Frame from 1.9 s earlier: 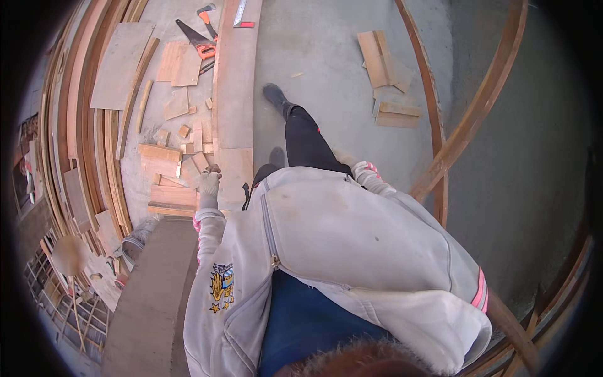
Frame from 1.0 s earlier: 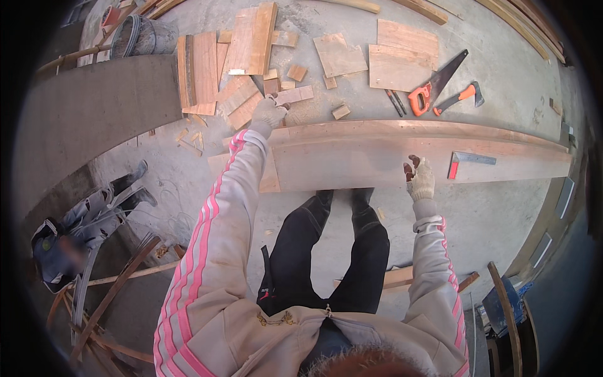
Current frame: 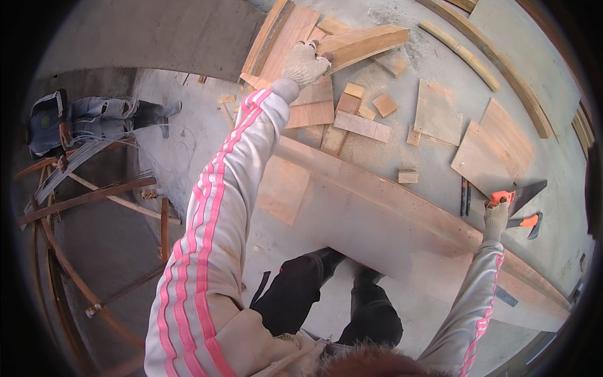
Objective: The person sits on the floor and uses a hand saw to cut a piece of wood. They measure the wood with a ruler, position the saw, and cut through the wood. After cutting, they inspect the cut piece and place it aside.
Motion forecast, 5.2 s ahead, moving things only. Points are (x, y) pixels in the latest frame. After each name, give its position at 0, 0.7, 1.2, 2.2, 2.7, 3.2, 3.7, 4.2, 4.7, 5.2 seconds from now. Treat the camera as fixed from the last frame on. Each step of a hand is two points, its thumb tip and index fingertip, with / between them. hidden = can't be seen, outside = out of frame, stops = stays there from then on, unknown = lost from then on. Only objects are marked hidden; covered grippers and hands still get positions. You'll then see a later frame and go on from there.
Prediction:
hand saw with orange handle: (519, 196) (445, 288) (228, 273) (279, 164) (234, 148) (255, 122) (275, 135) (285, 119) (263, 138) (275, 133)
plywood panel with wooden batten: (360, 45) (205, 177) (288, 201) (227, 180) (235, 171) (260, 173) (238, 169) (260, 155) (259, 166) (247, 160)
left hand: (330, 59)/(315, 44) (237, 232)/(271, 226) (319, 262)/(336, 257) (261, 211)/(275, 202) (281, 198)/(300, 208) (283, 216)/(284, 215) (260, 210)/(261, 212) (268, 204)/(271, 203) (266, 216)/(269, 215) (257, 209)/(252, 210)
right hand: (492, 202)/(498, 202) (462, 332)/(483, 315) (333, 323)/(336, 305) (310, 269)/(329, 254) (250, 227)/(248, 206) (252, 174)/(251, 151) (310, 177)/(326, 164) (335, 157)/(344, 138) (332, 180)/(346, 166) (344, 196)/(354, 181)

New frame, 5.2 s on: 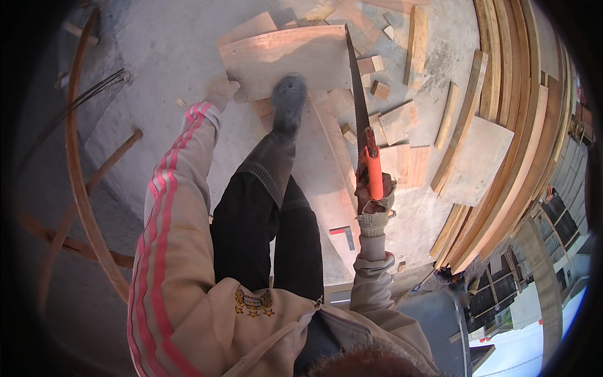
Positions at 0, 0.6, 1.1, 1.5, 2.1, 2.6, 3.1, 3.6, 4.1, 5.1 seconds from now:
hand saw with orange handle: (364, 123) (358, 108) (350, 77) (354, 94) (356, 73) (354, 104) (345, 62) (343, 63) (345, 91) (351, 124)
plywood panel with wooden batten: (285, 61) (305, 62) stops
left hand: (235, 84)/(225, 78) (323, 32)/(319, 28) (322, 26)/(318, 22) (325, 29)/(324, 27) (319, 32)/(314, 26) (325, 26)/(318, 25) (324, 28)/(322, 26) (320, 33)/(317, 29) (315, 32)/(313, 24) (323, 32)/(320, 27)
right hand: (364, 181)/(370, 175) (357, 167)/(365, 167) (354, 123)/(363, 122) (357, 143)/(363, 143) (364, 125)/(372, 121) (358, 159)/(361, 157) (345, 104)/(355, 102) (348, 113)/(352, 107) (352, 144)/(355, 133) (350, 171)/(356, 152)

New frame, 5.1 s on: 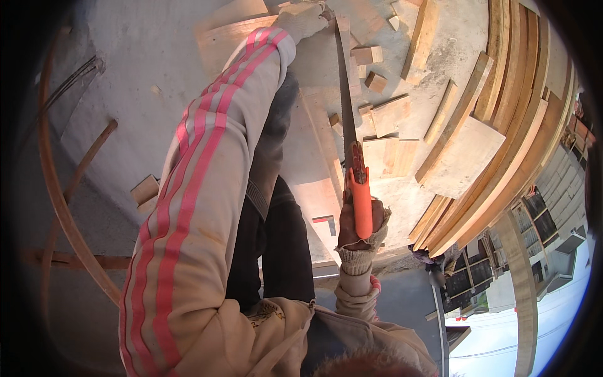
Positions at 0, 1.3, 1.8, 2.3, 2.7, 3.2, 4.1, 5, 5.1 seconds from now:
hand saw with orange handle: (352, 139) (354, 138) (353, 147) (353, 136) (353, 151) (352, 104) (346, 195) (351, 98) (345, 96)
left hand: (326, 20)/(323, 14) (321, 24)/(316, 14) (324, 23)/(319, 14) (321, 19)/(313, 10) (319, 25)/(312, 16) (324, 23)/(315, 15) (318, 17)/(305, 6) (327, 21)/(311, 12) (320, 20)/(305, 12)
right hand: (347, 191)/(355, 172) (349, 198)/(358, 197) (346, 202)/(353, 207) (354, 194)/(360, 174) (349, 212)/(358, 215) (350, 156)/(356, 158) (336, 253)/(345, 236) (344, 142)/(356, 142) (338, 145)/(349, 145)

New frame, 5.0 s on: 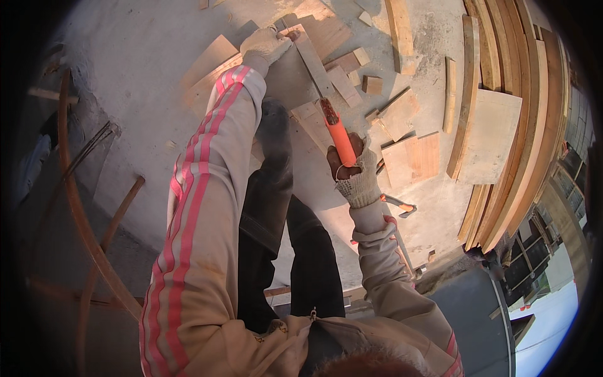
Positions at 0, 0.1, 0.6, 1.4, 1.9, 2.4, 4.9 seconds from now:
hand saw with orange handle: (326, 106) (318, 106) (323, 111) (316, 90) (317, 84) (313, 82) (357, 181)
left hand: (288, 41)/(273, 38) (282, 42)/(268, 39) (289, 37)/(296, 28) (288, 35)/(287, 25) stops
right hand: (333, 152)/(345, 149) (326, 157)/(339, 154) (333, 166)/(343, 163) (332, 130)/(342, 130) (329, 122)/(337, 123) (327, 124)/(335, 125) (360, 215)/(367, 214)

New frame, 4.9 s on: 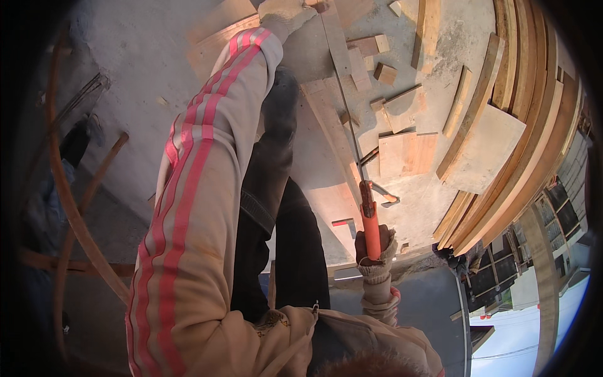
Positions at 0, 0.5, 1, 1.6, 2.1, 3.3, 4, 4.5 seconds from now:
hand saw with orange handle: (361, 172) (358, 178) (355, 175) (345, 83) (342, 82) (355, 169) (335, 92) (339, 112)
left hand: (315, 3)/outside (294, 4)/outside (294, 8)/(293, 1) (307, 10)/(302, 2) (303, 9)/(297, 0) (306, 8)/outside (302, 9)/outside (300, 10)/outside
right hand: (359, 207)/(366, 207) (357, 230)/(363, 222) (354, 228)/(360, 216) (345, 126)/(356, 125) (346, 123)/(354, 121) (356, 214)/(365, 201) (341, 143)/(351, 143) (340, 162)/(350, 158)

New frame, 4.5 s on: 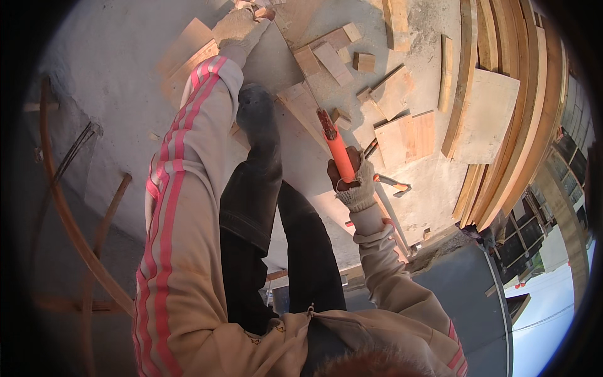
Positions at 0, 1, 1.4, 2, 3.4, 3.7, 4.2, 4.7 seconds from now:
hand saw with orange handle: (320, 113) (346, 160) (324, 115) (354, 184) (351, 177) (327, 116) (331, 132) (338, 122)
plywood panel with wooden batten: (254, 66) (258, 62) (254, 67) (249, 66) (245, 67) (247, 66) (242, 65) (242, 62)
left hand: (262, 19)/(248, 12) (265, 19)/(253, 13) (259, 22)/(250, 16) (253, 21)/(248, 15) (267, 11)/(270, 5) (265, 21)/(268, 9) (254, 21)/(243, 13) (261, 23)/(250, 14)
right hand: (331, 164)/(341, 158) (355, 205)/(364, 193) (337, 162)/(347, 162) (368, 225)/(368, 204) (363, 230)/(363, 204) (341, 166)/(346, 160) (345, 183)/(350, 175) (349, 176)/(355, 173)

